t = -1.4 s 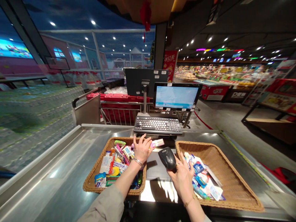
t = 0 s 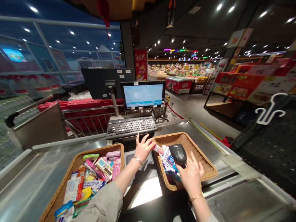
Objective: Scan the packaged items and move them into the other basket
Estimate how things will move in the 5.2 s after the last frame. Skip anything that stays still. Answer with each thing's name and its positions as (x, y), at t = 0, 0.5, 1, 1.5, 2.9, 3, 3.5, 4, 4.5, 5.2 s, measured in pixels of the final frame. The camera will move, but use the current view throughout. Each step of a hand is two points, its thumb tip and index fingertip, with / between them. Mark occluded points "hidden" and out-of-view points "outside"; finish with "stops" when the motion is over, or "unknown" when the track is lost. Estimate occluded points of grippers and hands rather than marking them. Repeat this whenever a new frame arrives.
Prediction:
black barcode scanner: (178, 154) (184, 155) (174, 152) (158, 152) (132, 159) (131, 159) (133, 159) (134, 159) (135, 159) (133, 161)
white and red flat packet: (74, 189) (74, 189) (74, 189) (74, 189) (74, 189) (74, 189) (75, 189) (83, 182) (88, 175) (112, 161)
left hand: (153, 146)/(156, 144) (158, 145)/(163, 138) (152, 148)/(152, 138) (136, 153)/(134, 142) (73, 203)/(77, 178) (72, 205)/(78, 179) (78, 199)/(81, 176) (86, 195)/(85, 174) (92, 184)/(88, 166) (113, 169)/(112, 154)
right hand: (177, 161)/(179, 158) (183, 161)/(185, 159) (172, 159)/(175, 156) (157, 159)/(160, 154) (132, 167)/(135, 165) (132, 166)/(134, 165) (133, 166)/(135, 164) (134, 166)/(136, 164) (136, 167)/(137, 164) (136, 169)/(134, 163)

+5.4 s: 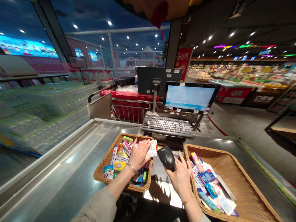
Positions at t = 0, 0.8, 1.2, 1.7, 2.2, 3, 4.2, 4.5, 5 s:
black barcode scanner: (166, 157) (167, 157) (168, 158) (178, 159) (194, 163) (230, 177) (206, 165) (189, 161) (174, 159)
white and red flat packet: (152, 149) (154, 147) (155, 147) (163, 147) (177, 148) (201, 161) (198, 163) stops
left hand: (150, 156)/(152, 143) (153, 156)/(154, 142) (154, 156)/(155, 142) (161, 155)/(161, 141) (172, 155)/(176, 141) (191, 163)/(203, 154) (170, 166)/(172, 153) (155, 165)/(155, 152) (133, 158)/(130, 149)
right hand: (168, 166)/(167, 160) (169, 165)/(167, 159) (170, 167)/(168, 163) (179, 168)/(178, 163) (194, 170)/(195, 165) (227, 182)/(228, 182) (201, 171)/(204, 172) (187, 168)/(188, 168) (172, 166)/(175, 164)

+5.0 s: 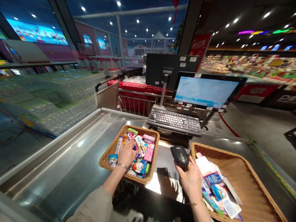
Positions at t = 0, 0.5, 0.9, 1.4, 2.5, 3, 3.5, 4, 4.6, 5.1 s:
black barcode scanner: (179, 156) (178, 155) (182, 154) (179, 151) (185, 153) (181, 154) (175, 155) (171, 155) (167, 153) (167, 153)
white and purple candy stick: hidden (131, 142) (139, 142) (142, 146) (156, 146) (158, 147) (158, 147) (157, 145) (156, 143) (156, 143)
left hand: (137, 150)/(134, 141) (131, 146)/(131, 140) (134, 143)/(134, 139) (135, 150)/(134, 144) (150, 146)/(150, 140) (146, 147)/(149, 142) (151, 142)/(154, 140) (153, 141)/(156, 139) (153, 140)/(156, 137) (152, 140)/(157, 137)
right hand: (177, 163)/(180, 162) (176, 161)/(179, 160) (181, 161)/(182, 158) (178, 160)/(179, 157) (183, 161)/(184, 157) (180, 162)/(182, 157) (175, 163)/(174, 160) (173, 164)/(171, 159) (170, 161)/(167, 156) (170, 163)/(167, 157)

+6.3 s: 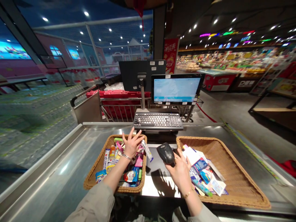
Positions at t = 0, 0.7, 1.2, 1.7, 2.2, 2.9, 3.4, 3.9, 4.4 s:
black barcode scanner: (166, 154) (181, 154) (209, 159) (228, 164) (235, 167) (193, 148) (170, 147) (167, 147) (167, 147)
white and purple candy stick: (148, 151) (160, 147) (179, 147) (191, 152) hidden hidden hidden hidden hidden
left hand: (140, 142)/(145, 137) (153, 136)/(157, 131) (172, 135)/(177, 131) (185, 142)/(189, 139) (191, 156)/(198, 146) (162, 156)/(162, 143) (134, 154)/(133, 143) (125, 150)/(129, 143) (128, 154)/(130, 148)
right hand: (168, 162)/(166, 155) (181, 162)/(180, 160) (206, 166)/(208, 164) (223, 170)/(224, 170) (229, 173)/(231, 171) (191, 154)/(193, 154) (168, 153)/(170, 151) (164, 153)/(168, 151) (165, 153)/(169, 151)

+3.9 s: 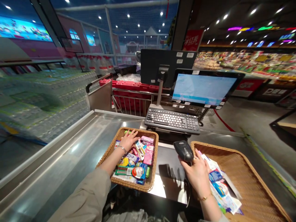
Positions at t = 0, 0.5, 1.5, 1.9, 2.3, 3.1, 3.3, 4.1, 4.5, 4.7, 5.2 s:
black barcode scanner: (184, 151) (184, 151) (184, 153) (175, 153) (170, 153) (174, 156) (177, 157) (180, 160) stops
flat white pack with brown and yellow stripes: (140, 150) (140, 150) (140, 150) (137, 153) (135, 151) (157, 144) (162, 144) (172, 146) (174, 145) stops
left hand: (135, 145)/(140, 139) (137, 149)/(139, 143) (137, 148)/(139, 143) (134, 154)/(133, 147) (131, 152)/(131, 146) (150, 148)/(150, 141) (155, 148)/(155, 141) (164, 150)/(165, 142) (165, 149)/(166, 141) stops
right hand: (181, 158)/(183, 155) (181, 158)/(184, 156) (181, 159)/(183, 156) (174, 161)/(175, 158) (169, 162)/(169, 159) (176, 166)/(174, 159) (179, 168)/(177, 161) (183, 172)/(181, 167) (185, 174)/(181, 168) stops

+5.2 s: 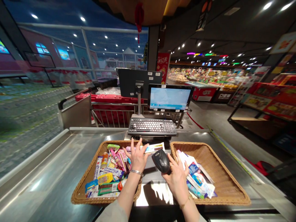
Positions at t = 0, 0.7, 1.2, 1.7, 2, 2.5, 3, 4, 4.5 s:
black barcode scanner: (161, 161) (164, 160) (173, 157) (196, 158) (210, 163) (220, 166) (200, 157) (156, 150) (156, 149)
flat white pack with brown and yellow stripes: (155, 148) (158, 146) (163, 145) (178, 149) (187, 153) (194, 158) hidden hidden hidden
left hand: (149, 153)/(149, 145) (150, 151)/(151, 143) (155, 149)/(156, 142) (170, 152)/(172, 144) (178, 155)/(181, 147) (187, 156)/(191, 146) (176, 156)/(174, 144) (132, 159)/(129, 150) (138, 163)/(138, 154)
right hand: (167, 172)/(163, 168) (169, 171)/(166, 165) (175, 166)/(174, 158) (195, 165)/(197, 161) (207, 169)/(209, 166) (217, 172)/(218, 169) (198, 162)/(200, 163) (156, 157)/(157, 155) (155, 156)/(156, 154)

